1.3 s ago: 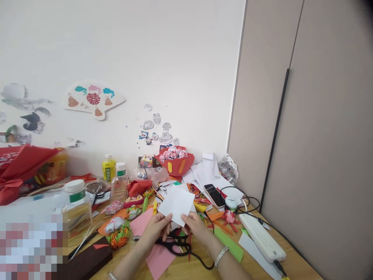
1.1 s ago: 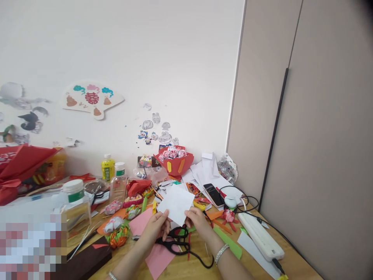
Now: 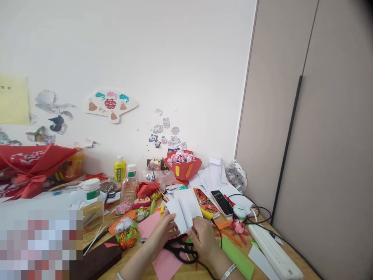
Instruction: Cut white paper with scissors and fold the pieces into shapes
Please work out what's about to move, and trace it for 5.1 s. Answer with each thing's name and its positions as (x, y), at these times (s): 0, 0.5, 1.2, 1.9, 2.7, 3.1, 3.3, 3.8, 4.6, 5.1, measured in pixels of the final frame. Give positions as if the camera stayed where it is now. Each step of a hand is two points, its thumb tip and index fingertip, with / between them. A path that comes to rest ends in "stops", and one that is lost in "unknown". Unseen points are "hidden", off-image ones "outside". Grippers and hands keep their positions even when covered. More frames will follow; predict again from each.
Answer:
black scissors: (177, 248) (177, 248) (172, 245) (177, 232) (185, 226) (184, 229) (183, 228) (181, 225) stops
folded white paper: (180, 214) (178, 210) (165, 201) (150, 195) (153, 192) (154, 193) (155, 194) (159, 196) stops
left hand: (176, 214)/(178, 209) (165, 213)/(167, 210) (152, 202)/(157, 198) (135, 196)/(140, 190) (133, 196)/(140, 189) (134, 197)/(140, 191) (137, 197)/(143, 190) (142, 198)/(148, 192) (145, 200)/(151, 194) (145, 201)/(151, 195)
right hand: (187, 228)/(190, 234) (198, 210)/(200, 225) (184, 250)/(182, 245) (193, 237)/(184, 220) (189, 238)/(184, 238) (189, 242)/(183, 244) (188, 241)/(183, 244) (188, 237)/(181, 243) (188, 236)/(182, 241) (187, 234)/(181, 239)

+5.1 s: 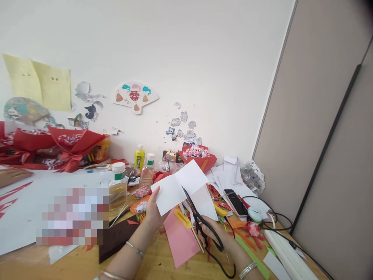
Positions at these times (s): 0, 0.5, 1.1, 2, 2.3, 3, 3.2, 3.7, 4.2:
black scissors: (196, 214) (196, 213) (196, 214) (196, 214) (196, 214) (196, 218) (197, 218) (197, 218) (196, 222)
folded white paper: (177, 187) (179, 187) (179, 188) (178, 187) (178, 187) (173, 198) (174, 198) (174, 198) (170, 205)
left hand: (163, 188)/(167, 183) (163, 189)/(169, 183) (164, 189)/(170, 184) (164, 189)/(169, 184) (162, 187)/(167, 182) (163, 194)/(166, 184) (164, 195)/(167, 184) (164, 196)/(169, 184) (164, 199)/(166, 192)
right hand: (202, 226)/(195, 229) (201, 226)/(195, 229) (200, 225)/(194, 228) (199, 225)/(197, 229) (199, 225)/(198, 229) (199, 230)/(198, 232) (201, 227)/(199, 233) (200, 226)/(198, 232) (199, 231)/(202, 235)

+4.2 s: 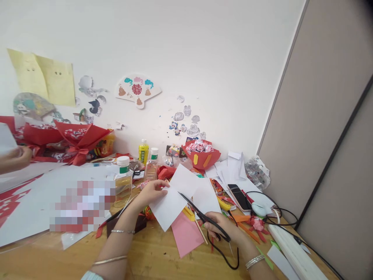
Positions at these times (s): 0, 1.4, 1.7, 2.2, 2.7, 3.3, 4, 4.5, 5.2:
folded white paper: (174, 198) (174, 198) (174, 198) (176, 203) (176, 202) (178, 204) (178, 206) (180, 208) (181, 212)
left hand: (167, 192)/(169, 186) (171, 193)/(174, 182) (171, 193)/(174, 182) (174, 195)/(177, 184) (174, 195)/(176, 183) (176, 196)/(179, 185) (178, 198)/(181, 186) (179, 199)/(181, 187) (181, 201)/(183, 188)

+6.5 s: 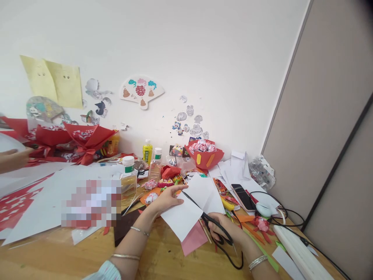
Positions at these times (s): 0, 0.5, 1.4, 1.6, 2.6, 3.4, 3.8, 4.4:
black scissors: (205, 215) (205, 216) (204, 215) (204, 216) (214, 201) (218, 204) stops
folded white paper: (182, 215) (183, 216) (182, 213) (182, 216) (196, 185) (202, 192) stops
small white paper square: hidden hidden hidden hidden (227, 180) (233, 188) (233, 187) (231, 186)
left hand: (184, 202)/(187, 186) (185, 203)/(187, 187) (185, 201)/(188, 184) (185, 199)/(186, 189) (190, 189)/(187, 197) (195, 196)/(192, 204) (196, 196)/(191, 204) (198, 198)/(192, 206)
right hand: (206, 222)/(206, 229) (206, 224)/(210, 230) (204, 221)/(203, 228) (205, 224)/(203, 227) (210, 205)/(207, 207) (210, 209)/(207, 198) (211, 204)/(210, 205) (211, 203)/(210, 206)

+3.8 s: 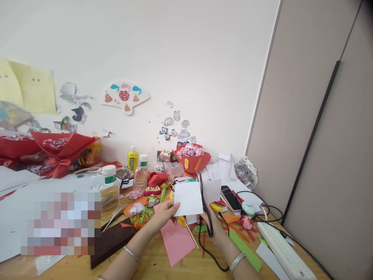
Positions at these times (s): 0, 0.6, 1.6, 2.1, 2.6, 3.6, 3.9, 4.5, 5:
black scissors: (204, 205) (206, 205) (201, 206) (199, 206) (181, 223) (191, 238) stops
folded white paper: (188, 198) (189, 199) (189, 199) (164, 184) (171, 188) (190, 215) (189, 219) stops
small white paper square: (213, 191) (211, 190) (208, 190) (204, 199) stops
left hand: (183, 203)/(179, 212) (185, 205)/(180, 214) (184, 204)/(179, 213) (165, 191)/(163, 194) (167, 192)/(169, 190) (188, 215)/(188, 215) (189, 227)/(187, 226) (191, 222)/(188, 226) (189, 212)/(190, 224)

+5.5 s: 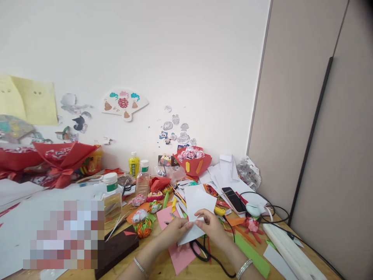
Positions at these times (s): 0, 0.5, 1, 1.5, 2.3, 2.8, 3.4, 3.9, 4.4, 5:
folded white paper: (192, 232) (192, 235) (192, 233) (192, 225) (183, 216) (176, 211) (179, 214) (179, 220) (181, 224) (183, 224)
small white paper square: (205, 203) (205, 203) (205, 203) (205, 203) (205, 203) (205, 203) (191, 211) (195, 222) (193, 221) (188, 219)
left hand: (195, 221)/(192, 237) (196, 223)/(196, 238) (193, 221)/(191, 231) (189, 213)/(187, 222) (186, 209)/(189, 207) (179, 205)/(181, 204) (186, 208)/(187, 206) (188, 213)/(187, 211) (190, 214)/(189, 213) (193, 213)/(192, 218)
right hand: (196, 221)/(195, 218) (196, 222)/(193, 226) (196, 220)/(194, 227) (201, 212)/(200, 219) (198, 214)/(194, 212) (209, 217)/(205, 204) (200, 212)/(196, 207) unknown

